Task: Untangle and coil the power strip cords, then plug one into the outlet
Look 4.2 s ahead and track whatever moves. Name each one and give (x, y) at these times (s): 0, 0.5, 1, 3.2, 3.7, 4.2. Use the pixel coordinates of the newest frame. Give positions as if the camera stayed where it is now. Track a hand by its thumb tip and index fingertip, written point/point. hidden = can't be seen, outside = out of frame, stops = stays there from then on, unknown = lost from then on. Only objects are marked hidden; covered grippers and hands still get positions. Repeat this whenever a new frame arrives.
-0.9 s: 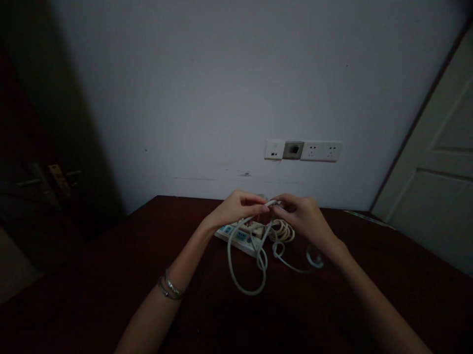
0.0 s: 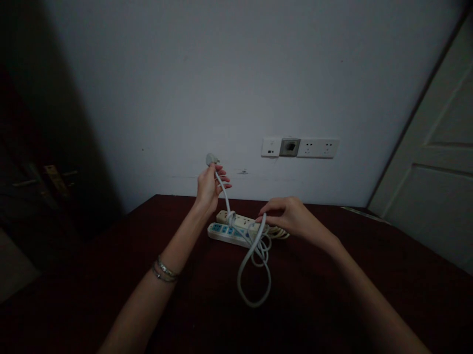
white and blue power strip with grey cord: (232, 235) (231, 239) (229, 239) (229, 240) (228, 241) (224, 242)
left hand: (217, 161)/(224, 168) (201, 72)/(212, 83) (233, 53)/(251, 67) unknown
right hand: (260, 217)/(258, 218) (260, 210)/(269, 221) (257, 206)/(267, 217) (255, 230)/(262, 238) (267, 201)/(268, 204) (278, 179)/(260, 183)

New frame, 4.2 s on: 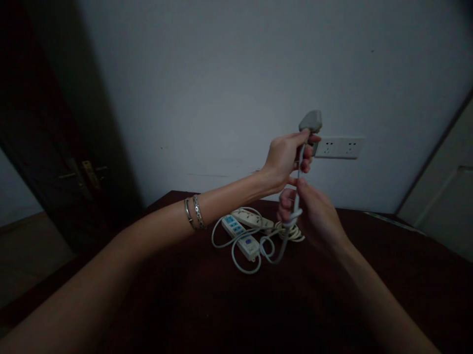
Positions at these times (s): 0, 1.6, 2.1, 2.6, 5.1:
left hand: (310, 131)/(324, 140) (245, 175)/(247, 181) (266, 194)/(272, 200) (263, 182)/(273, 185) (253, 219)/(262, 205)

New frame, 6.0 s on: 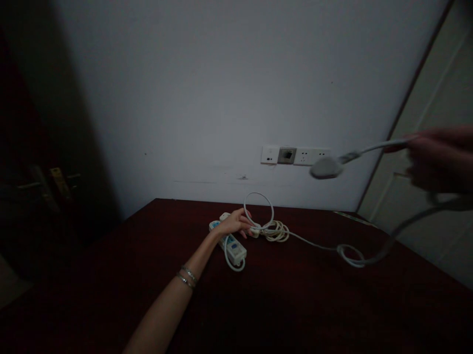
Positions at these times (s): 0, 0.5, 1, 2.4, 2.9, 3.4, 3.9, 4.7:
left hand: (251, 229)/(250, 218) (254, 233)/(254, 222) (252, 233)/(251, 222) (245, 238)/(253, 235) (246, 238)/(253, 234) (253, 248)/(257, 241) (251, 244)/(253, 238) (245, 249)/(246, 241)

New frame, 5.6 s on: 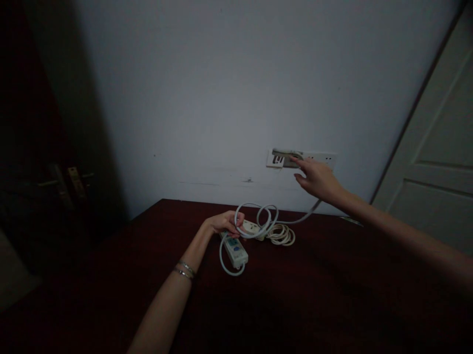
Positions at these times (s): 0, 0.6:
right hand: (296, 176)/(290, 159) (272, 225)/(269, 215)

